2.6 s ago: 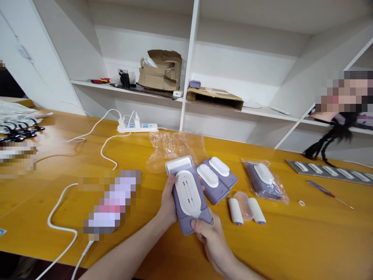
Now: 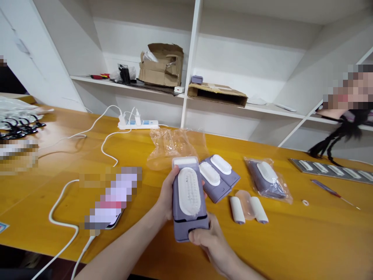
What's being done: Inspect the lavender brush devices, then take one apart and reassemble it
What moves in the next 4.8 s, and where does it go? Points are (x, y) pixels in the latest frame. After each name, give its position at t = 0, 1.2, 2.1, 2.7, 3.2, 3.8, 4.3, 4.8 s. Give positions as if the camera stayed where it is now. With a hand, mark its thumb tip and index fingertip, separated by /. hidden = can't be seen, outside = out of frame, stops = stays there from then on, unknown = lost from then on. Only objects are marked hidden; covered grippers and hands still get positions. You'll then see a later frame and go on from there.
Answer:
lavender brush device with white bristles and clear roller cap: (189, 198) (189, 194) (188, 192) (192, 198) (191, 198) (197, 190) (190, 194) (189, 192)
left hand: (178, 165)/(201, 176) (172, 168)/(196, 172) (173, 167)/(196, 171) (179, 170)/(201, 175) (178, 167)/(200, 174) (172, 163)/(189, 162) (182, 169)/(189, 166) (176, 174)/(185, 162)
right hand: (192, 239)/(193, 232) (191, 232)/(190, 213) (193, 227)/(192, 219) (199, 238)/(200, 230) (195, 241)/(195, 233) (196, 223)/(201, 214) (201, 213)/(204, 215) (207, 213)/(207, 204)

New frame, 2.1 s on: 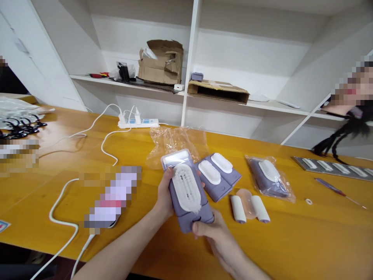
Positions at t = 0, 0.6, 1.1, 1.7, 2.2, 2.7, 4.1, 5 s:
lavender brush device with white bristles and clear roller cap: (188, 191) (192, 197) (191, 198) (197, 189) (190, 194) (189, 191) (187, 193) (187, 195)
left hand: (172, 166)/(195, 170) (178, 168)/(201, 174) (177, 166)/(200, 173) (171, 162)/(188, 161) (181, 168)/(189, 165) (175, 173)/(185, 161) unknown
right hand: (192, 227)/(191, 218) (199, 238)/(200, 230) (194, 242)/(194, 233) (196, 223)/(201, 214) (201, 213)/(204, 215) (207, 213)/(207, 203) (198, 217)/(202, 212) (197, 219)/(200, 217)

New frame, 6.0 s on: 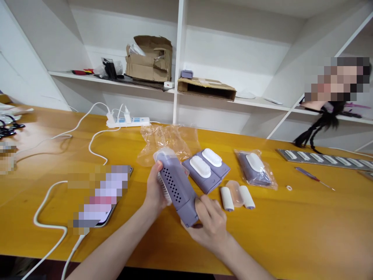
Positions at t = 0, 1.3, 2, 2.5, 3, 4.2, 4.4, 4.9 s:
lavender brush device with white bristles and clear roller cap: (177, 187) (177, 186) (187, 170) (172, 177) (174, 181) (178, 183) (178, 183) (175, 179)
left hand: (161, 160)/(180, 163) (164, 161)/(178, 164) (158, 153)/(173, 149) (146, 159)/(177, 157) (152, 161)/(177, 162) (150, 159)/(176, 157) (152, 159)/(176, 156) (141, 156)/(171, 152)
right hand: (189, 210)/(191, 210) (191, 210)/(191, 206) (191, 197)/(192, 188) (177, 213)/(190, 180) (179, 212)/(194, 186) (182, 209)/(198, 182) (184, 209)/(197, 183) (187, 201)/(188, 185)

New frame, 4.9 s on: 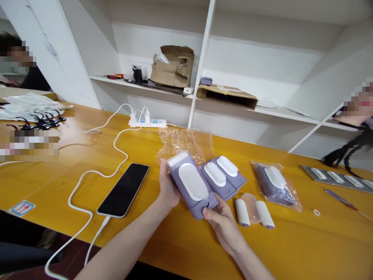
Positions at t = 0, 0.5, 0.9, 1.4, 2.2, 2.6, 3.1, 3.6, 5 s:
lavender brush device with white bristles and clear roller cap: (192, 184) (201, 179) (197, 181) (188, 187) (190, 189) (192, 192) stops
left hand: (162, 158)/(188, 157) (161, 179)/(159, 162) (170, 169)/(168, 153) (163, 161)/(187, 163) (173, 168)/(200, 173) (177, 168)/(204, 176) (172, 173)/(203, 183) (176, 166)/(206, 174) (172, 169)/(200, 176)
right hand: (203, 208)/(203, 192) (211, 201)/(213, 189) (209, 204)/(213, 191) (199, 212)/(201, 198) (192, 223)/(192, 212) (192, 225)/(194, 220) (191, 228)/(194, 227) (197, 227)/(203, 225) (194, 229)/(194, 217)

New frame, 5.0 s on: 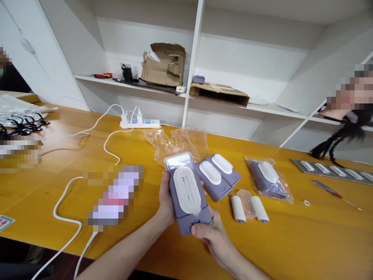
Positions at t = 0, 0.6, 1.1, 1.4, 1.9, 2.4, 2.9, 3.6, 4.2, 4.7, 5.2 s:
lavender brush device with white bristles and clear roller cap: (188, 193) (186, 193) (188, 192) (187, 190) (187, 188) (188, 190) (189, 194) (191, 193) (189, 192) (193, 193) (182, 185)
left hand: (166, 171)/(196, 176) (165, 170)/(195, 176) (168, 171)/(196, 178) (167, 169)/(195, 172) (172, 168)/(196, 170) (172, 172)/(197, 175) (173, 174)/(197, 179) (179, 176)/(192, 179) (175, 174)/(199, 179) (180, 173)/(201, 178) (164, 163)/(194, 170)
right hand: (191, 231)/(190, 218) (193, 230)/(195, 223) (191, 227)/(194, 218) (193, 224)/(198, 217) (188, 225)/(189, 209) (188, 232)/(192, 219) (190, 234)/(192, 222) (188, 228)/(190, 220) (190, 228)/(191, 218) (191, 231)/(194, 222) (192, 225)/(196, 195)

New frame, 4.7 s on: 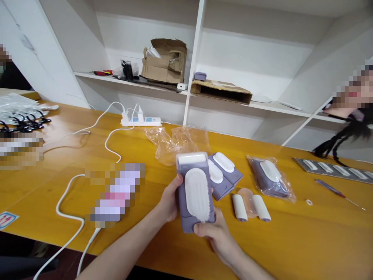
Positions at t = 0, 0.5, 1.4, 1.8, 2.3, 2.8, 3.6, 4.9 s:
lavender brush device with white bristles and clear roller cap: (195, 192) (184, 184) (193, 187) (189, 191) (188, 189) (186, 191) (184, 189) (187, 181)
left hand: (182, 172)/(203, 177) (166, 162)/(196, 168) (190, 182)/(189, 170) (193, 195)/(189, 178) (188, 193)/(186, 181) (188, 190)/(185, 176) (187, 184)/(183, 174) (181, 172)/(185, 171)
right hand: (193, 229)/(196, 220) (194, 223)/(198, 194) (212, 201)/(214, 187) (212, 204)/(212, 191) (212, 204)/(210, 190) (208, 208)/(207, 195) (204, 207)/(205, 198) (202, 210)/(203, 187)

